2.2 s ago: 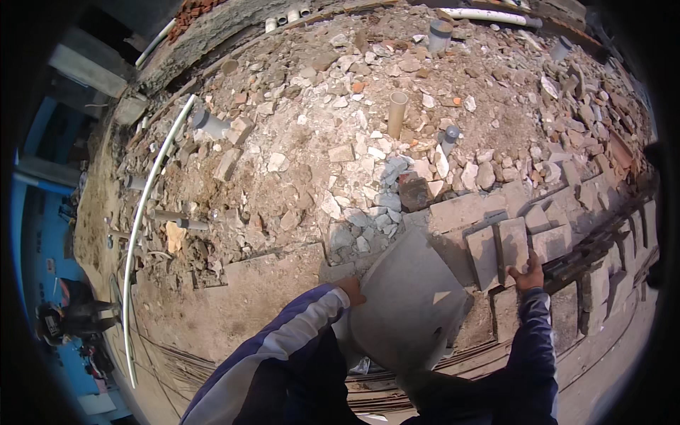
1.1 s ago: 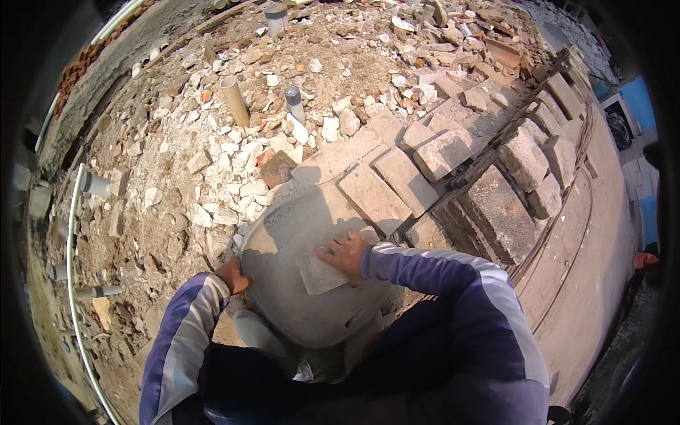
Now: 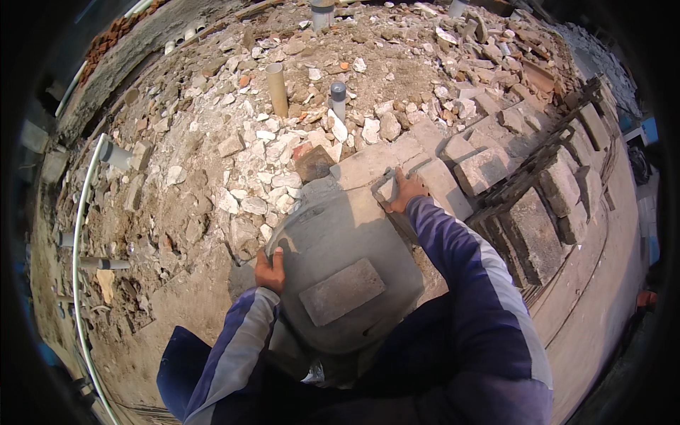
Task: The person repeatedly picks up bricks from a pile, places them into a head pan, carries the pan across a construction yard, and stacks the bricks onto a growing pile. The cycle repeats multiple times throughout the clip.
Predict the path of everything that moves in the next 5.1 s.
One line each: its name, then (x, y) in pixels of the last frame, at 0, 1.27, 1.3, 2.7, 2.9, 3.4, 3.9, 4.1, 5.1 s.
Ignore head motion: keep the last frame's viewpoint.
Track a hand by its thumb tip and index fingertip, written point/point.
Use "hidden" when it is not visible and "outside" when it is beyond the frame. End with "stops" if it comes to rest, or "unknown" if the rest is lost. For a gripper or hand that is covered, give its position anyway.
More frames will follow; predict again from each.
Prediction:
gray paving brick: (396, 204) (347, 233) stops
gray paving brick: (444, 189) (418, 200) (418, 200) (315, 250) stops
speckled paving brick: (481, 171) (481, 171) (481, 171) (484, 169) (473, 178) (410, 233) (351, 298) (353, 303) (353, 303)
light gray paving brick: hidden hidden hidden (464, 158) (464, 158) (464, 158) (464, 158) (464, 158) (425, 179)
left hand: (277, 250)/(267, 245) (271, 242)/(261, 249) (271, 242)/(262, 249) (336, 271)/(306, 226) (337, 270)/(307, 225) (335, 259)/(308, 224) (335, 242)/(317, 223) stops
right hand: (389, 212)/(402, 167) (416, 220)/(415, 176) (420, 224)/(416, 179) (467, 154)/(504, 159) (456, 169)/(486, 158) (411, 226)/(412, 212) (370, 277)/(366, 258) (432, 181)/(449, 160) (414, 202)/(431, 167)

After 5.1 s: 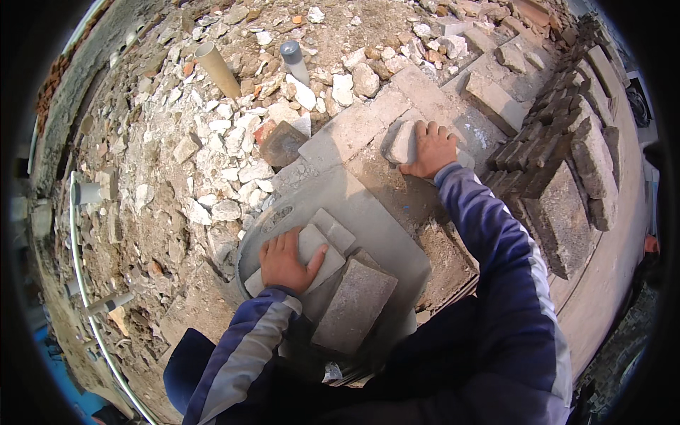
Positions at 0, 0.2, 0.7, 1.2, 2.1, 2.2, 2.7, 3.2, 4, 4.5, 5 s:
gray paving brick: (300, 260) (300, 260) (300, 260) (303, 249) (282, 229) stops
light gray paving brick: (420, 146) (410, 162) (401, 177) (390, 199) (329, 352) (349, 354) (349, 354) (349, 354) hidden hidden hidden
dark rough paving brick: (561, 216) (561, 216) (561, 216) (561, 216) (561, 216) (561, 216) (556, 210) (550, 207) (331, 328) (334, 315) (327, 319)
brownish-gray paving brick: hidden hidden hidden hidden hidden hidden hidden hidden (563, 247) (563, 247) (538, 210)
left hand: (324, 250)/(298, 228) (330, 257)/(297, 222) (335, 293)/(304, 246) (313, 283)/(278, 229) (271, 222)/(260, 205) (298, 234)/(279, 206) (356, 258)/(343, 237) (336, 258)/(295, 223) (237, 206)/(250, 203) (335, 264)/(318, 236) (348, 261)/(325, 234)
right hand: (409, 171)/(424, 126) (408, 190)/(411, 130) (397, 191)/(411, 132) (396, 217)/(400, 156) (335, 301)/(297, 273) (355, 271)/(343, 227) (550, 239)/(585, 207) (540, 244)/(577, 182) (366, 330)/(313, 324) (525, 246)/(560, 222) (529, 245)/(567, 208)

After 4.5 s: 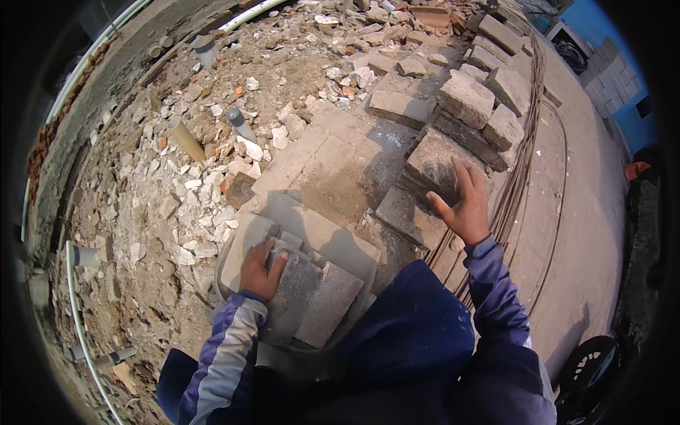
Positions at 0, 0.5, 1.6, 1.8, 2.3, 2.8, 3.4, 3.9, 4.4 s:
brownish-gray paving brick: (442, 165) (444, 167) (438, 169) (437, 169) (339, 227) (234, 302) (243, 284) (251, 269) (251, 269)
left hand: (284, 258)/(271, 243) (294, 254)/(277, 241) (234, 256)/(225, 230) (229, 257)/(218, 232) (246, 254)/(238, 224) (235, 245)/(239, 244) (252, 261)/(240, 244) (278, 266)/(254, 230) (279, 263)/(255, 231)
right hand: (436, 196)/(457, 161) (461, 205)/(481, 157) (445, 212)/(478, 163) (441, 206)/(466, 152) (382, 257)/(367, 187) (278, 303)/(233, 286) (347, 198)/(350, 176) (488, 157)/(522, 130) (494, 141)/(514, 116)

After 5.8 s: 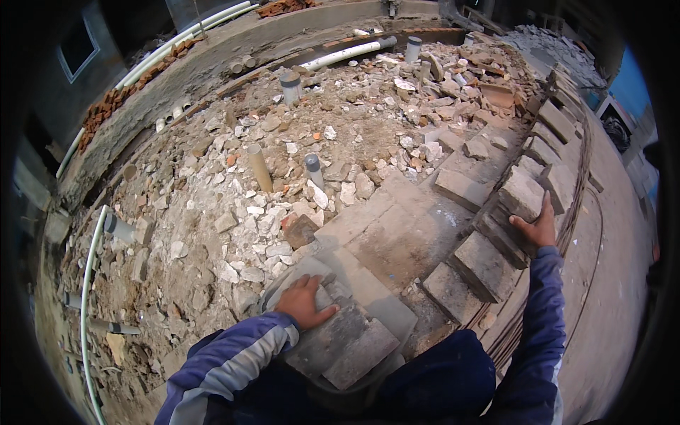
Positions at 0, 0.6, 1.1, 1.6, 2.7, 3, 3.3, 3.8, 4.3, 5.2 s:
gray head pan: (342, 317) (342, 317) (342, 317) (342, 317) (342, 317) (342, 317) (342, 317) (336, 327) (342, 325) (342, 336)
gray paving brick: hidden hidden hidden (310, 272) (310, 272) (310, 272) (310, 272) (310, 272) (309, 274) (300, 292)
dark rough paving brick: (329, 338) (329, 338) (329, 338) (329, 338) (329, 338) (329, 338) (329, 338) (329, 338) (327, 335) (329, 354)
brownish-gray paving brick: (308, 308) (308, 308) (308, 308) (308, 308) (308, 308) (308, 308) (308, 308) (308, 308) (303, 293) (293, 323)
pale broken half brick: (522, 193) (503, 193) (267, 207) (227, 245) stops
whitish paving brick: (517, 220) (517, 220) (517, 220) (524, 212) (467, 283) (373, 340) (369, 345) (366, 354) (374, 378) (388, 384)
left hand: (335, 309)/(317, 275) (337, 306)/(321, 278) (332, 309)/(314, 276) (332, 309)/(314, 277) (333, 305)/(316, 274) (333, 298)/(317, 274) (331, 290)/(316, 271) (286, 273)/(273, 281) (289, 275)/(280, 289) (280, 303)/(281, 316)
right hand: (516, 219)/(546, 192) (504, 210)/(520, 183) (313, 227)/(314, 195) (541, 232)/(560, 230) (468, 292)/(480, 259) (395, 365)/(387, 340) (391, 371)/(380, 364) (406, 360)/(394, 370) (402, 352)/(383, 355) (407, 377)/(395, 372)

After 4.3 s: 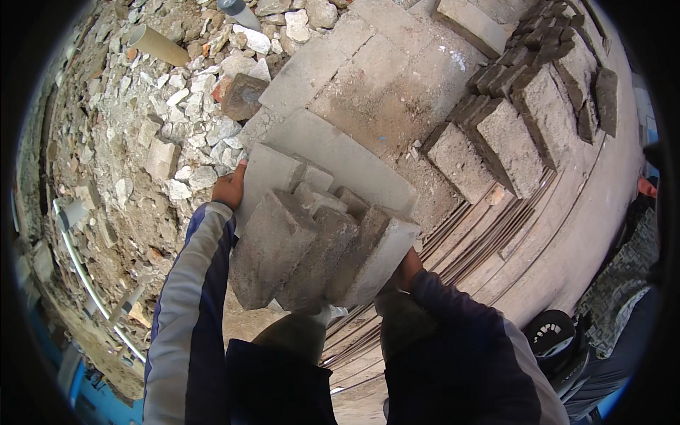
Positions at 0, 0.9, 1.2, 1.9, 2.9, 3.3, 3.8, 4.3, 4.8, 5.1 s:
gray head pan: (327, 207) (330, 218) (333, 225) (335, 235) outside outside outside outside outside outside
gray paving brick: (268, 178) (263, 207) (266, 222) (261, 235) hidden outside outside outside outside outside
dark rough paving brick: (317, 260) (324, 277) (328, 281) (324, 300) hidden hidden outside outside outside outside
brownish-gray paving brick: (270, 250) (272, 281) (279, 290) (270, 309) hidden hidden hidden outside outside outside
whitish paving brick: (374, 258) (390, 261) (393, 264) (395, 279) outside outside outside outside outside outside
left hand: (244, 162)/(240, 180) (246, 208)/(253, 217) (246, 222)/(255, 231) (261, 232)/(255, 248) outside outside outside outside outside outside
right hand: (403, 232)/(380, 235) (409, 253)/(395, 246) (410, 251)/(396, 243) (415, 262)/(401, 256) unknown

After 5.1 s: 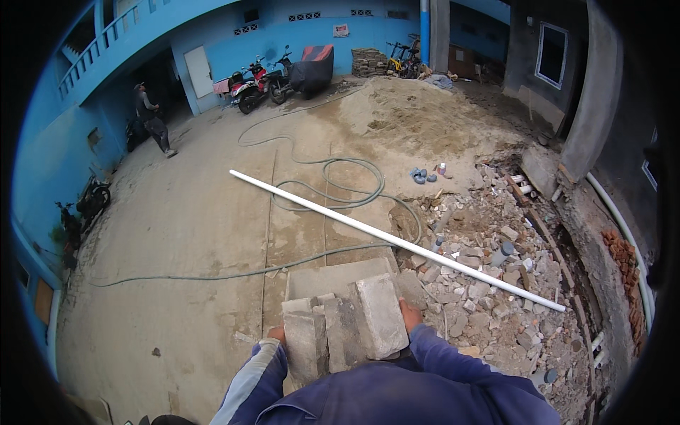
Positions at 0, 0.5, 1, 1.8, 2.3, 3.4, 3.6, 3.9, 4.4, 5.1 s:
gray head pan: (342, 313) (321, 230) (312, 187) (301, 145) (299, 122) (299, 92) (301, 89) (307, 86) (318, 77) (330, 70)
gray paving brick: (296, 307) (286, 224) (284, 183) (282, 139) (281, 120) (287, 90) (289, 88) (297, 84) (310, 75) (324, 68)
dark rough paving brick: (343, 334) (319, 247) (312, 198) (299, 150) (297, 127) (297, 95) (299, 92) (305, 89) (315, 80) (328, 71)
brownish-gray paving brick: (306, 344) (288, 254) (286, 206) (280, 152) (281, 129) (285, 96) (288, 93) (294, 89) (306, 79) (321, 72)
whitish paving brick: (381, 316) (351, 237) (337, 190) (318, 146) (313, 124) (308, 93) (310, 90) (315, 87) (324, 79) (336, 71)
left hand: (290, 333)/(288, 321) (279, 247)/(277, 244) (275, 208)/(276, 196) (278, 153)/(276, 154) (275, 132)/(274, 132) unknown
right hand: (400, 298)/(396, 309) (366, 221)/(363, 232) (347, 173)/(343, 183) (327, 134)/(325, 142) (320, 114)/(318, 120) (314, 90)/(313, 94) (315, 86)/(314, 91) (319, 84)/(320, 88) (329, 77)/(328, 81) (339, 68)/(339, 71)

